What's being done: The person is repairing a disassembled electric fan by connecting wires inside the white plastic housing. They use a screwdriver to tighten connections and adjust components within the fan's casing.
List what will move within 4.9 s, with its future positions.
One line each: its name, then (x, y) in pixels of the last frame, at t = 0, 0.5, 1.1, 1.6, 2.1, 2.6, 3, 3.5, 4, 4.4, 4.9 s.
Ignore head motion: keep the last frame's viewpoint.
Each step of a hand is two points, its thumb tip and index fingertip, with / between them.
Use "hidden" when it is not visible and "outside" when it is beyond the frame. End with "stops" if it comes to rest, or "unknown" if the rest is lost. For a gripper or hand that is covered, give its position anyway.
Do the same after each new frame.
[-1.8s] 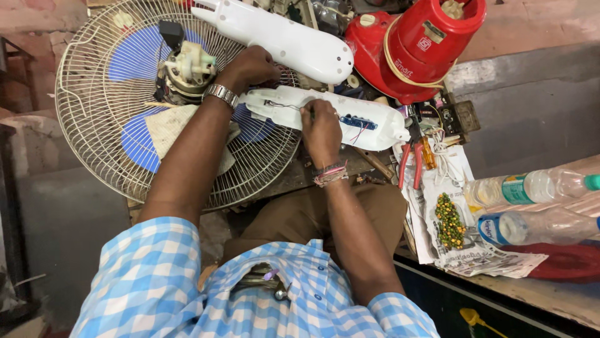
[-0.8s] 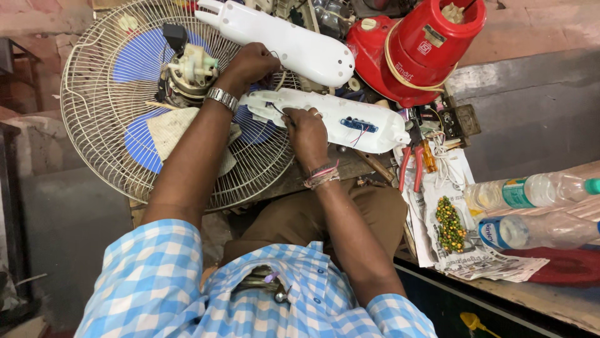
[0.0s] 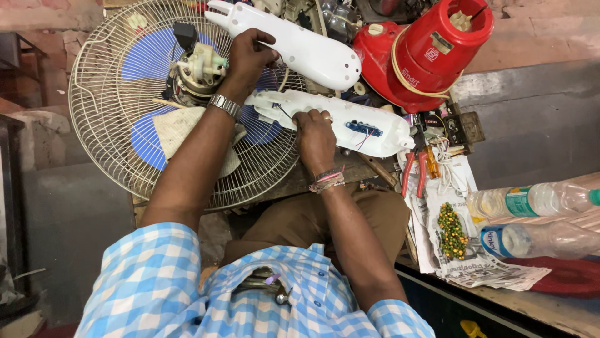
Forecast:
small green-handled screwdriver: hidden hidden hidden hidden hidden (307, 143) (303, 133) (300, 122) stops
left hand: (277, 53)/(274, 40) (280, 55)/(278, 47) (281, 55)/(279, 49) (280, 59)/(277, 54) (288, 81)/(280, 75) (293, 85)/(287, 84) (289, 86)/(284, 85) (291, 81)/(285, 81) (284, 70)/(285, 65) (282, 66)/(284, 67) (280, 58)/(282, 63)
right hand: (302, 125)/(297, 119) (290, 114)/(289, 104) (288, 110)/(280, 101) (296, 114)/(288, 108) (296, 124)/(294, 117) (293, 130)/(296, 128) (272, 126)/(287, 110) (292, 115)/(296, 112) (291, 117)/(300, 111) (294, 123)/(292, 112) (292, 120)/(294, 117)

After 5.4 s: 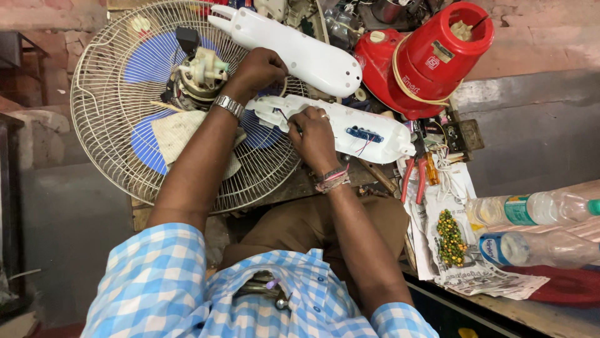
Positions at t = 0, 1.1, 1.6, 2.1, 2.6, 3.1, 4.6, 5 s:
left hand: (287, 78)/(288, 71) (280, 69)/(280, 65) (272, 48)/(276, 54) (277, 48)/(276, 60) (275, 49)/(276, 51) (273, 58)/(276, 52) (285, 74)/(276, 75) (287, 72)/(283, 73)

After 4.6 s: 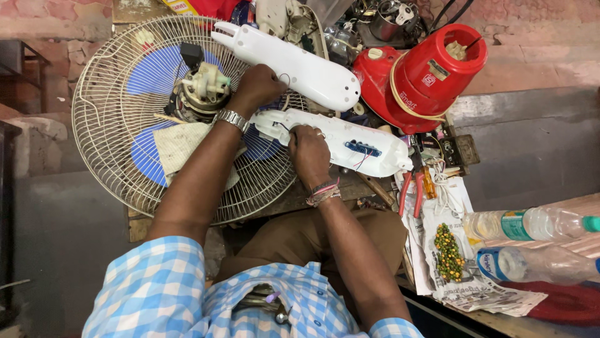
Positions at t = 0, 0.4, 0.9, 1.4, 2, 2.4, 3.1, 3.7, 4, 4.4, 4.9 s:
left hand: (285, 88)/(276, 89) (287, 86)/(283, 86) (273, 44)/(271, 52) (280, 99)/(278, 94) (280, 101)/(275, 97) (280, 97)/(274, 94) (275, 103)/(272, 100) (276, 105)/(271, 105) (277, 107)/(269, 106) (280, 102)/(272, 106) (284, 104)/(271, 108)

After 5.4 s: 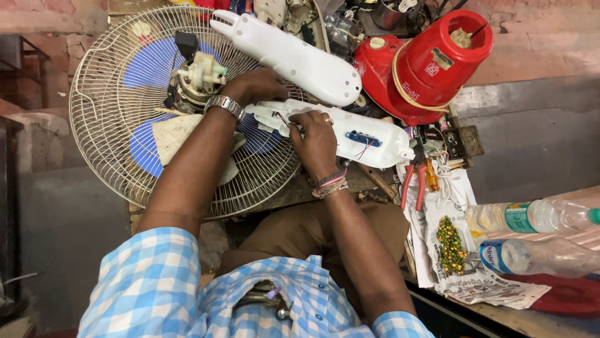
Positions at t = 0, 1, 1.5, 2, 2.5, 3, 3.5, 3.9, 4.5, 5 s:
left hand: (283, 98)/(277, 100) (283, 101)/(278, 95) (282, 100)/(273, 93) (277, 89)/(270, 83) (279, 92)/(270, 85) (280, 93)/(269, 85) (283, 94)/(273, 87) (275, 95)/(270, 88) (278, 93)/(268, 86) (279, 95)/(268, 97)

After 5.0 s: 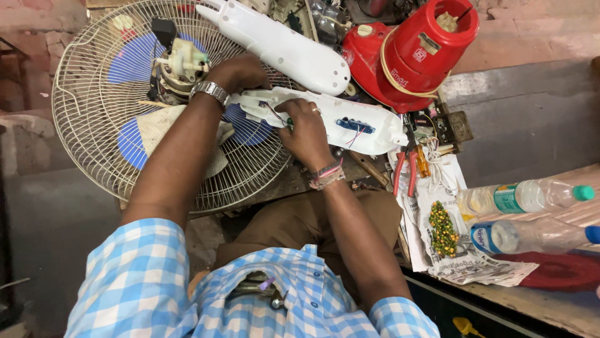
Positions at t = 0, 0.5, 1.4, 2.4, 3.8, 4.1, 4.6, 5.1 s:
small green-handled screwdriver: (290, 123) (287, 121) (283, 118) (277, 120) (285, 126) hidden hidden hidden
right hand: (285, 127)/(279, 110) (270, 113)/(268, 106) (270, 112)/(270, 104) (265, 114)/(267, 110) (272, 120)/(270, 109) (272, 119)/(269, 110) (271, 115)/(270, 110) (304, 135)/(305, 130)

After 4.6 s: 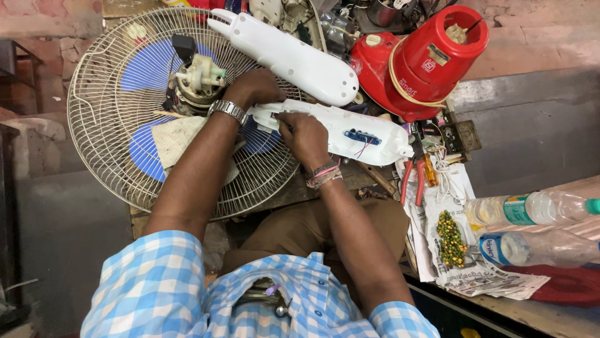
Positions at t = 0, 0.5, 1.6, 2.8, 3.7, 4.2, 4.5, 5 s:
thin red and black wires: (275, 115) (282, 124) (285, 125) (273, 128) (279, 129) (278, 130) (281, 130) (269, 130)
left hand: (281, 96)/(268, 97) (288, 97)/(276, 98) (283, 99)/(282, 99) (294, 103)/(285, 105) (267, 102)/(279, 104) (265, 128)/(288, 94) (273, 118)/(288, 88) (276, 122)/(292, 99)
right hand: (279, 123)/(278, 117) (311, 142)/(312, 138) (297, 135)/(298, 133) (278, 147)/(279, 142) (289, 148)/(288, 142) (287, 148)/(289, 141) (294, 153)/(294, 148) (265, 146)/(264, 138)

